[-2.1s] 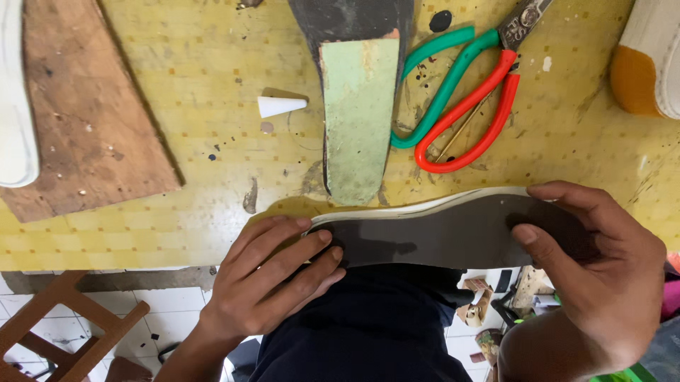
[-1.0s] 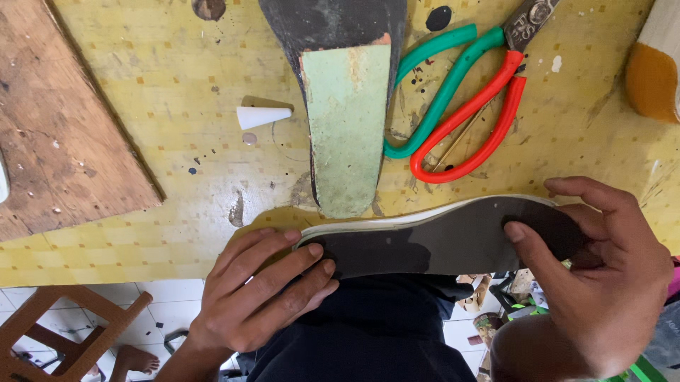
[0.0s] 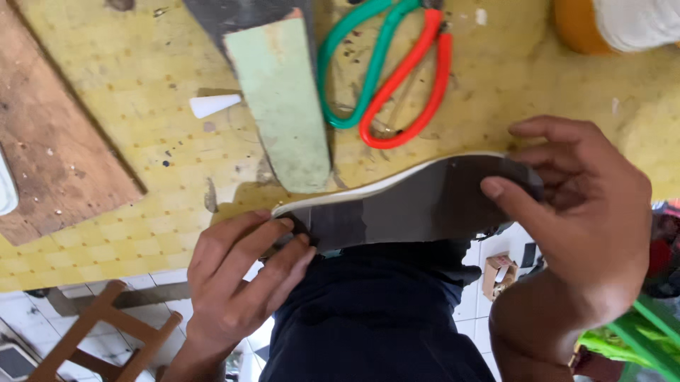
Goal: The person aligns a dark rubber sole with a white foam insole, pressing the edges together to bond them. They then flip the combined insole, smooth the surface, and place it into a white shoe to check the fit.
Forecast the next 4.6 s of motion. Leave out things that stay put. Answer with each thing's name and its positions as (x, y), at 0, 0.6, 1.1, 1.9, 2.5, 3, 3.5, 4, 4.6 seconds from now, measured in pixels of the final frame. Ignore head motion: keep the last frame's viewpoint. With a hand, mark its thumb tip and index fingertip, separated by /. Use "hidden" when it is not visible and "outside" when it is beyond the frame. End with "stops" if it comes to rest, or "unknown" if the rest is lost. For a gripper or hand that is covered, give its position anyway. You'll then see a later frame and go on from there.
white foam insole: (391, 183) (397, 183) (403, 180) (404, 173) (406, 175) (401, 179) stops
right hand: (487, 181)/(521, 134) (502, 179)/(536, 145) (508, 188)/(550, 157) (522, 189)/(534, 196) (547, 189)/(540, 205) (540, 195)/(538, 212) (534, 190)/(535, 204) (528, 187)/(530, 202) (532, 181)/(535, 199)

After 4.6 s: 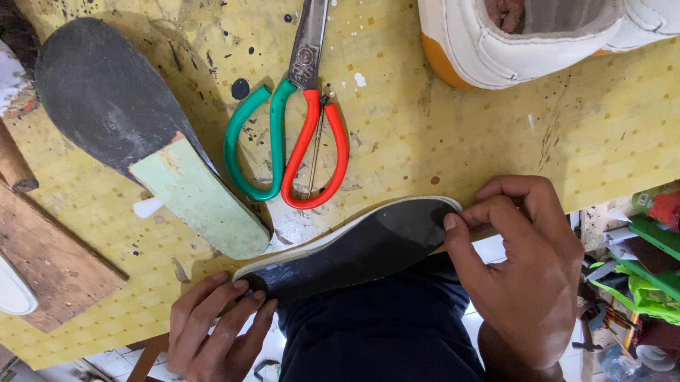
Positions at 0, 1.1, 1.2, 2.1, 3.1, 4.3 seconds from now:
dark rubber sole: (348, 253) (352, 260) (348, 248) (352, 254) (365, 272) (350, 287)
white foam insole: (338, 232) (338, 237) (334, 227) (337, 236) (368, 308) (344, 290)
left hand: (278, 297)/(261, 299) (273, 302)/(269, 292) (274, 302)/(268, 293) (271, 306)/(266, 303) (332, 326)/(319, 305) (319, 325)/(305, 326)
right hand: (459, 215)/(464, 232) (446, 226)/(469, 220) (405, 266)/(428, 246) (295, 350)/(310, 286) (462, 257)/(486, 238) (463, 240)/(455, 214)

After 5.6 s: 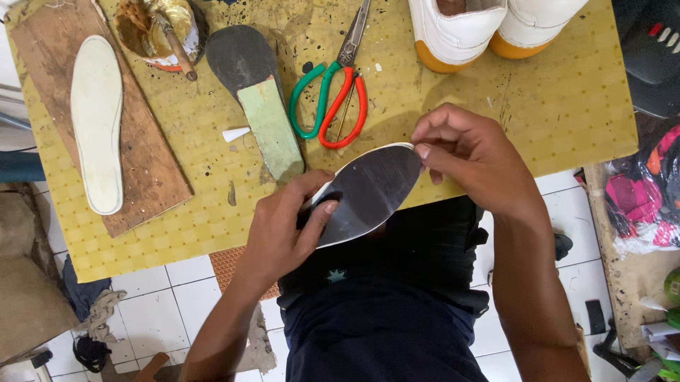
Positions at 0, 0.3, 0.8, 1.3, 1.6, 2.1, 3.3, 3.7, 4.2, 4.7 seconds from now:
dark rubber sole: (361, 195) (368, 188) (373, 178) (373, 177) (374, 176) (373, 172) hidden hidden hidden hidden
white foam insole: (356, 196) (364, 190) (370, 180) (370, 179) (372, 178) (370, 175) (346, 206) (337, 196) (339, 194) (326, 199)
left hand: (335, 210)/(331, 185) (346, 201)/(346, 181) (351, 199)/(365, 184) (331, 201)/(363, 189) (329, 204)/(362, 188) (352, 202)/(358, 197) (266, 222)/(275, 211) (279, 208)/(279, 201) (321, 222)/(314, 206) (421, 212)/(439, 164)
right hand: (416, 155)/(415, 149) (424, 156)/(429, 157) (427, 150)/(435, 147) (431, 154)/(439, 145) (400, 196)/(397, 187) (360, 226)/(351, 225) (464, 179)/(485, 143) (432, 196)/(433, 177) (443, 202)/(442, 171) (461, 198)/(465, 162)

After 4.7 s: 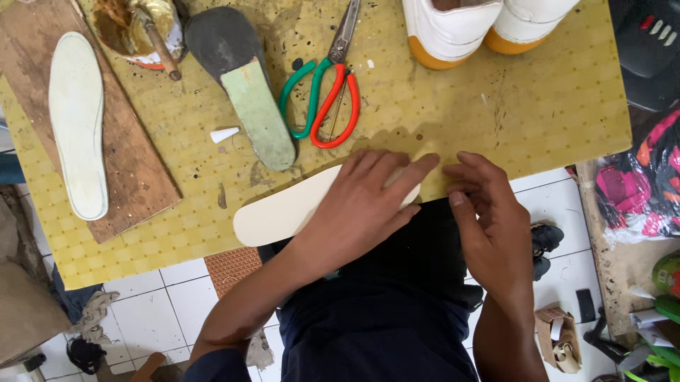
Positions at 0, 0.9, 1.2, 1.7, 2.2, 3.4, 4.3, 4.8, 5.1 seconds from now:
white foam insole: (319, 202) (328, 206) (328, 203) (331, 216) (317, 238) (346, 183) (352, 180) (370, 219) (355, 195)
dark sole template with pale green strip: (244, 85) (244, 85) (244, 85) (244, 85) (244, 85) (230, 92) (232, 86) (218, 76) (211, 78)
left hand: (416, 213)/(434, 165) (360, 235)/(361, 147) (354, 230)/(373, 167) (368, 238)/(381, 206) (359, 196)/(354, 188) (324, 199)/(316, 194) (300, 208)/(289, 167) (265, 160)/(248, 129) (241, 144)/(240, 134)
right hand: (455, 198)/(460, 162) (377, 207)/(384, 193) (363, 220)/(371, 207) (367, 215)/(376, 221) (348, 212)/(360, 204) (441, 187)/(441, 180) (450, 183)/(452, 192) (462, 209)/(463, 214) (444, 179)/(445, 189)

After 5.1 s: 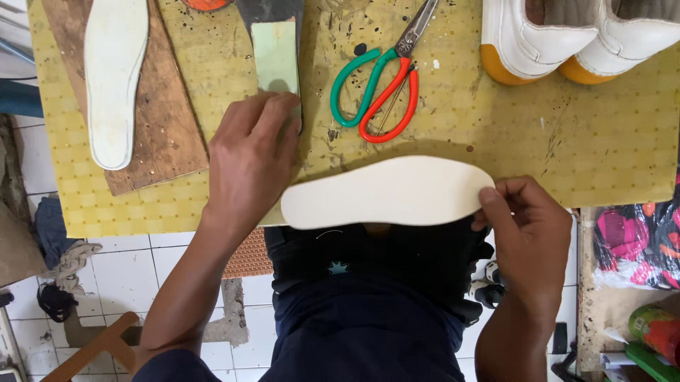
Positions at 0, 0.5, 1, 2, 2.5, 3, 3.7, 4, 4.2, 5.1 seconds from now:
white foam insole: (390, 193) (388, 178) (388, 178) (390, 179) (392, 179) (397, 177) (389, 177) (386, 177) (387, 178) (386, 173)
dark sole template with pale green strip: (274, 42) (277, 56) (286, 51) stops
left hand: (293, 119)/(295, 108) (294, 129)/(295, 124) (397, 254)/(392, 186) (442, 283)/(430, 165) (457, 277)/(460, 164) (437, 210)/(460, 169) (444, 205)/(459, 162) (446, 213)/(455, 163) (441, 212)/(455, 163) (348, 220)/(350, 179)
right hand: (488, 194)/(486, 204) (485, 183)/(489, 195) (483, 182)/(485, 194) (498, 172)/(492, 186) (499, 170)/(493, 188) (403, 247)/(440, 178) (409, 235)/(463, 158) (421, 221)/(471, 152) (428, 227)/(486, 157) (354, 248)/(413, 153)

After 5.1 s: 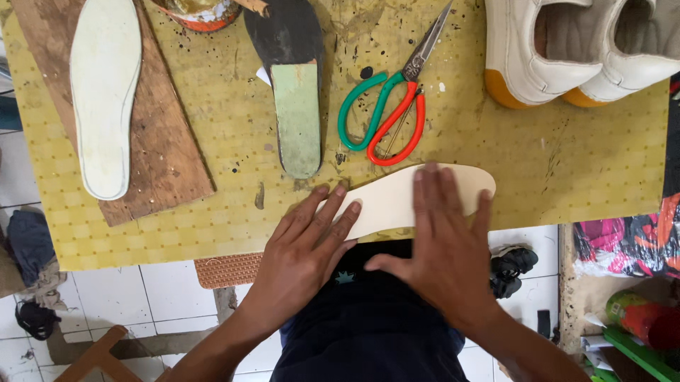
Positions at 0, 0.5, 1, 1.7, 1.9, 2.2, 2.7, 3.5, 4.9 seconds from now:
white foam insole: (393, 201) (400, 201) (399, 204) (390, 204) (388, 204) (390, 204) (394, 205) (407, 206) (379, 212)
left hand: (357, 247)/(360, 210) (358, 245)/(359, 208) (356, 247)/(357, 210) (351, 248)/(358, 213) (353, 248)/(358, 213) (354, 248)/(358, 213) (356, 254)/(359, 216) (357, 253)/(365, 217) (322, 255)/(271, 208)
right hand: (363, 274)/(419, 180) (352, 289)/(370, 200) (340, 291)/(360, 208) (363, 253)/(399, 183) (412, 223)/(447, 168) (381, 236)/(412, 173) (324, 288)/(367, 206) (423, 266)/(451, 205) (335, 272)/(323, 207)

